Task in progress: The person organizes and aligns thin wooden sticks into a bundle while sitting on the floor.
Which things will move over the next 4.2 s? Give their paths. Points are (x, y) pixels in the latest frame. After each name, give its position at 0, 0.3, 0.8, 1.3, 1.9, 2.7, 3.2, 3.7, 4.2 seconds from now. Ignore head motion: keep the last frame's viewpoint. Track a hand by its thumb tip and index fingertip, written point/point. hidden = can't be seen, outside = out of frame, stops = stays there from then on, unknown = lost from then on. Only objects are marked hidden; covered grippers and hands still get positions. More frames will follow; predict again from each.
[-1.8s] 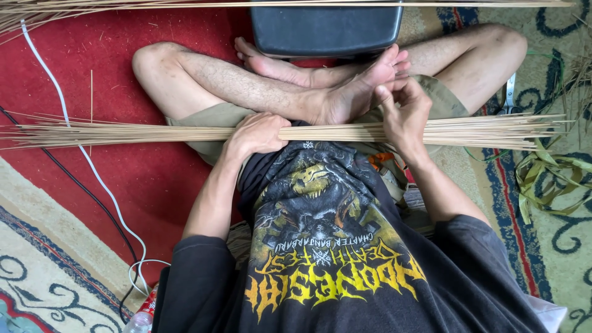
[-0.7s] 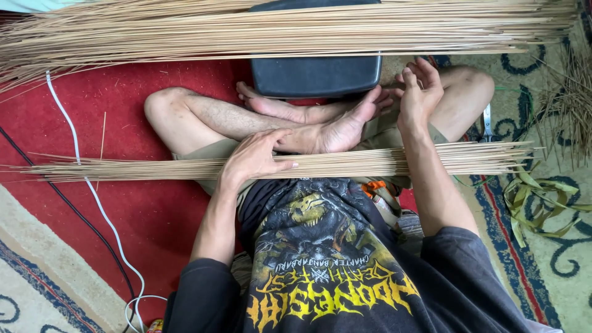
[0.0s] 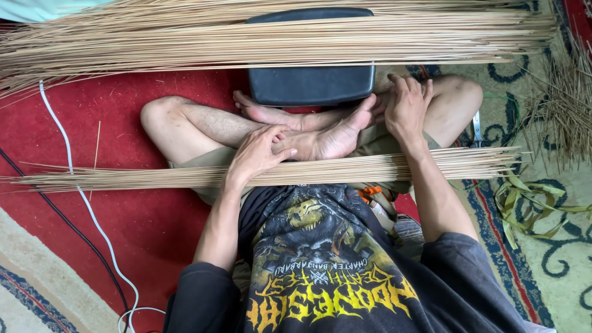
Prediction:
thin wooden stick: hidden hidden hidden hidden (297, 73) (299, 77) (296, 86) (288, 112) (283, 135)
left hand: (290, 154)/(287, 133) (278, 142)/(271, 126) (273, 131)/(263, 121) (276, 96)/(272, 94) (274, 79)/(276, 74) (275, 76)/(271, 74) (276, 83)/(274, 83) (275, 112)/(274, 110) (265, 137)/(262, 135)
right hand: (394, 91)/(391, 77) (387, 89)/(394, 83) (406, 90)/(405, 82) (355, 82)/(358, 75) (351, 75)/(354, 75) (350, 78)/(353, 77) (350, 88)/(355, 88) (348, 114)/(353, 112) (354, 135)/(356, 132)

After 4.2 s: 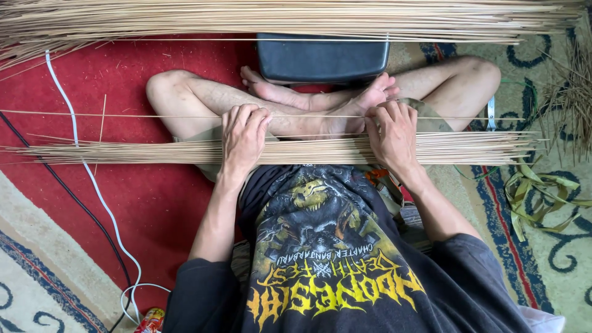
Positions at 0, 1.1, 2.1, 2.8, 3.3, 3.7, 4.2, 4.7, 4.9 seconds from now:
thin wooden stick: (291, 116) (288, 141) hidden hidden hidden hidden hidden hidden hidden
thin wooden stick: hidden hidden (297, 42) (297, 42) (298, 47) (298, 45) (297, 51) (290, 53) (290, 56)
left hand: (272, 117)/(269, 114) (269, 142)/(271, 140) (274, 127)/(273, 127) (286, 65)/(283, 65) (295, 52)/(293, 49) (295, 52)/(291, 45) (295, 50)/(294, 48) (301, 52)/(299, 50) (302, 54)/(299, 53)
right hand: (365, 119)/(369, 116) (360, 142)/(357, 141) (357, 136)/(358, 132) (364, 78)/(372, 71) (372, 58)/(372, 55) (375, 57)/(372, 49) (374, 55)/(374, 54) stops

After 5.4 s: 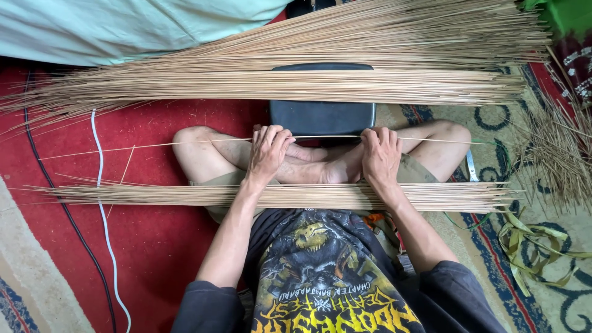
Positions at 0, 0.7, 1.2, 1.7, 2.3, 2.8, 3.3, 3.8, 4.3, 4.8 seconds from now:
thin wooden stick: (278, 138) (275, 178) (279, 187) hidden hidden hidden hidden hidden hidden hidden
left hand: (295, 139)/(290, 135) (283, 177)/(281, 176) (279, 193)/(277, 193) (277, 193)/(275, 193) (281, 191)/(279, 190) (283, 158)/(281, 157) (276, 109)/(270, 104) (300, 103)/(279, 93) (296, 95)/(288, 93) (274, 105)/(275, 105)
right hand: (361, 136)/(364, 137) (359, 176)/(363, 176) (355, 191)/(359, 190) (355, 192)/(358, 189) (353, 189)/(357, 185) (353, 161)/(359, 156) (353, 114)/(360, 108) (341, 101)/(346, 94) stops

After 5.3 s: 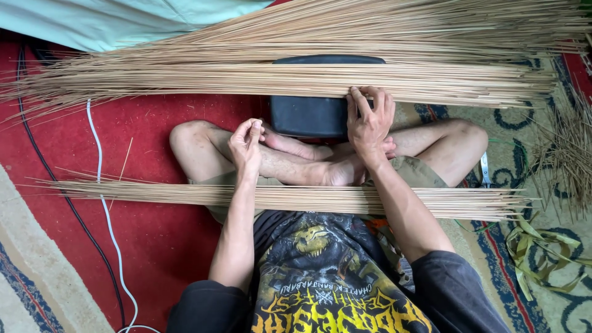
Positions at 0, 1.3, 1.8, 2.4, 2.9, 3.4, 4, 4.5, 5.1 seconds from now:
thin wooden stick: hidden hidden hidden hidden (306, 102) (297, 117) (280, 163) (281, 185) hidden
left hand: (256, 123)/(261, 122) (247, 107)/(216, 96) (265, 120)/(265, 133) (289, 93)/(289, 89) (284, 95)/(283, 93) (278, 118)/(278, 114) (276, 166)/(279, 161) (274, 187)/(277, 185) (274, 195)/(274, 194)
right hand: (347, 91)/(350, 89) (348, 92)/(350, 89) (347, 91)/(350, 88) (354, 92)/(355, 91) (361, 101)/(363, 100) (371, 121)/(373, 119) (364, 158)/(368, 157) (366, 184)/(366, 182) (366, 195)/(367, 192)

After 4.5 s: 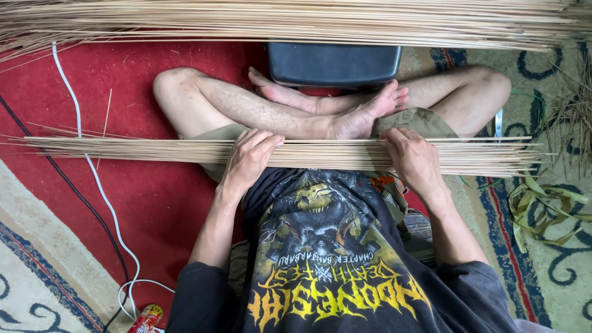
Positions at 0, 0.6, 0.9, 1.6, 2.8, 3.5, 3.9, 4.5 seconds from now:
thin wooden stick: hidden hidden hidden hidden (330, 47) (322, 55) (312, 92) (313, 141)
left hand: (281, 142)/(285, 139) (281, 151)/(281, 149) (281, 150)/(279, 150) (284, 139)/(282, 140) (291, 45)/(289, 44) (293, 51)/(289, 50) (292, 94)/(291, 88) (284, 140)/(284, 138)
right hand: (383, 141)/(383, 138) (381, 153)/(382, 149) (380, 153)/(381, 150) (371, 148)/(375, 143) (386, 48)/(390, 51) (384, 61)/(392, 63) (384, 101)/(390, 98) (374, 150)/(377, 145)

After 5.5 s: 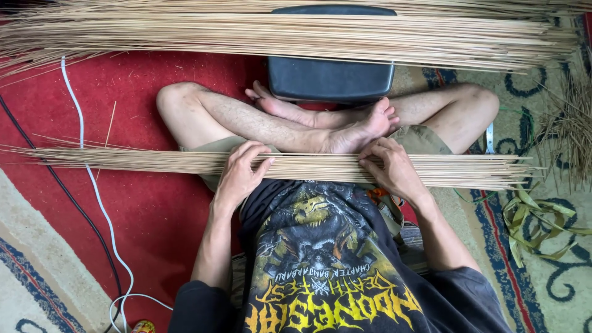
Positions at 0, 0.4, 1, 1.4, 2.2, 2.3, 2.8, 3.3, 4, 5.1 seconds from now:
left hand: (272, 159)/(271, 153) (280, 152)/(281, 146) (286, 99)/(285, 95) (305, 59)/(307, 47) (310, 58)/(306, 57) (310, 58)/(305, 57) (308, 63)/(307, 60) (309, 61)/(307, 59) (308, 60)/(306, 59) (308, 64)/(306, 64)
right hand: (361, 165)/(362, 160) (358, 160)/(362, 155) (378, 98)/(381, 90) (381, 68)/(384, 65) (381, 66)/(385, 68) (378, 67)/(384, 68) (326, 66)/(341, 60) (322, 63)/(325, 63) (369, 65)/(368, 68) (338, 82)/(338, 75)

